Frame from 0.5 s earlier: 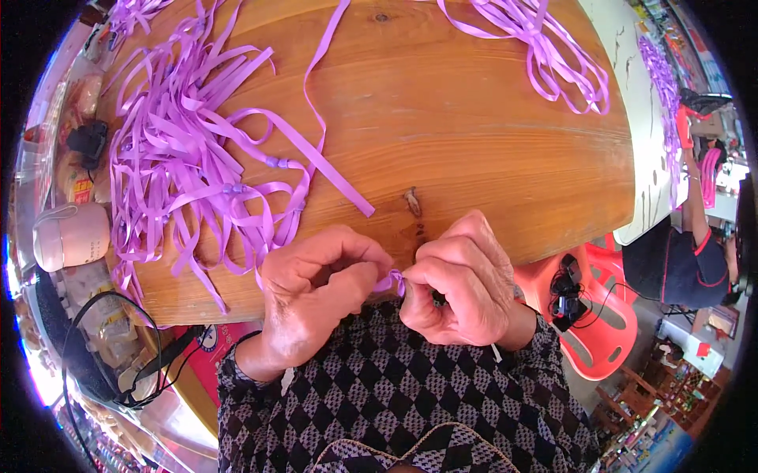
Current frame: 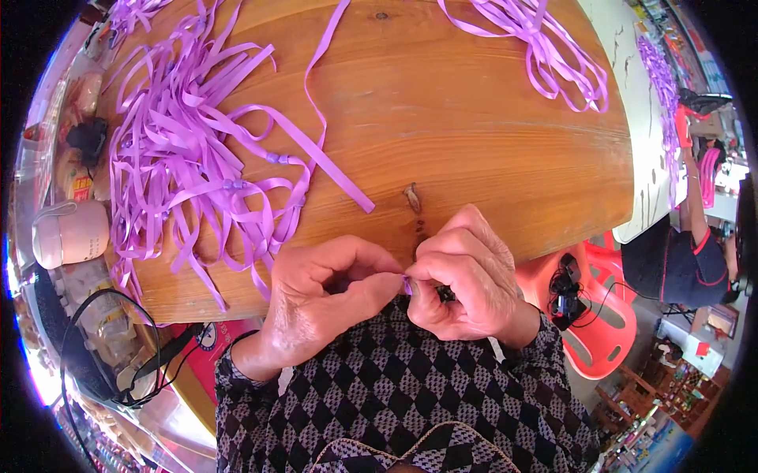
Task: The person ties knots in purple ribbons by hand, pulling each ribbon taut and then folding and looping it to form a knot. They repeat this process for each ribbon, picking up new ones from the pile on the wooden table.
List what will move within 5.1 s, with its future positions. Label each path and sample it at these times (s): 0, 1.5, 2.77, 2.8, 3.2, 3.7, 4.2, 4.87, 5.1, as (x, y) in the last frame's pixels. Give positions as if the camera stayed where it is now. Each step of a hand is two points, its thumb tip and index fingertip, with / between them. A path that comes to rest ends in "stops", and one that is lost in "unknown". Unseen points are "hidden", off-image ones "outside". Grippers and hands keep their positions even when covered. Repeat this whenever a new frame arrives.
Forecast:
purple satin ribbon: (406, 285) (406, 287) (431, 295) (433, 283) (437, 186) (512, 155) (513, 171) (394, 153) (390, 153)
left hand: (390, 279)/(387, 275) (388, 298)/(386, 288) (381, 303)/(382, 300) (371, 295)/(373, 291) (271, 212)/(267, 203) (411, 269)/(381, 167) (395, 275)/(387, 277) (106, 194)/(124, 193) (83, 194)/(97, 201)
right hand: (417, 260)/(422, 262) (408, 290)/(412, 279) (458, 295)/(467, 285) (485, 277)/(494, 268) (614, 183)/(618, 180) (388, 261)/(390, 236) (392, 285)/(413, 272) (622, 185)/(622, 183) (629, 188)/(627, 185)

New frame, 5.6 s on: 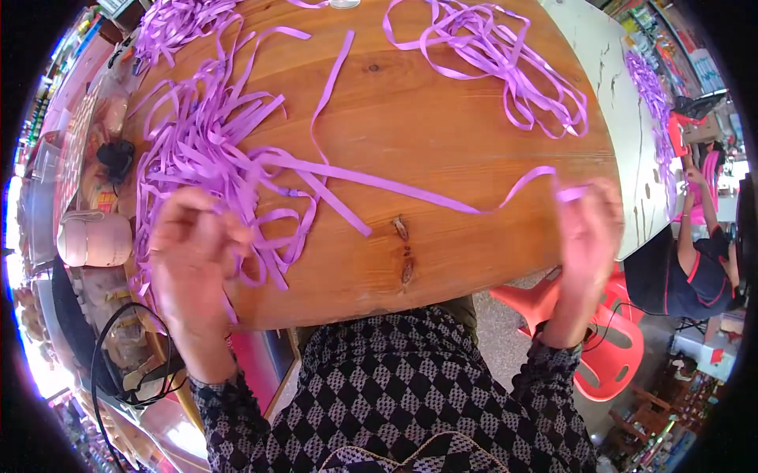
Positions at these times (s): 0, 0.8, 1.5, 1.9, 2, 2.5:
purple satin ribbon: (405, 189) (401, 199) (400, 199) (398, 215) stops
left hand: (207, 207)/(214, 196) (369, 243)/(378, 238) (368, 257)/(372, 248) (366, 265)/(366, 254) stops
right hand: (585, 194)/(578, 190) (394, 253)/(406, 235) (389, 256)/(391, 238) (393, 264)/(397, 243) (394, 270)/(396, 246) (390, 270)/(393, 250)

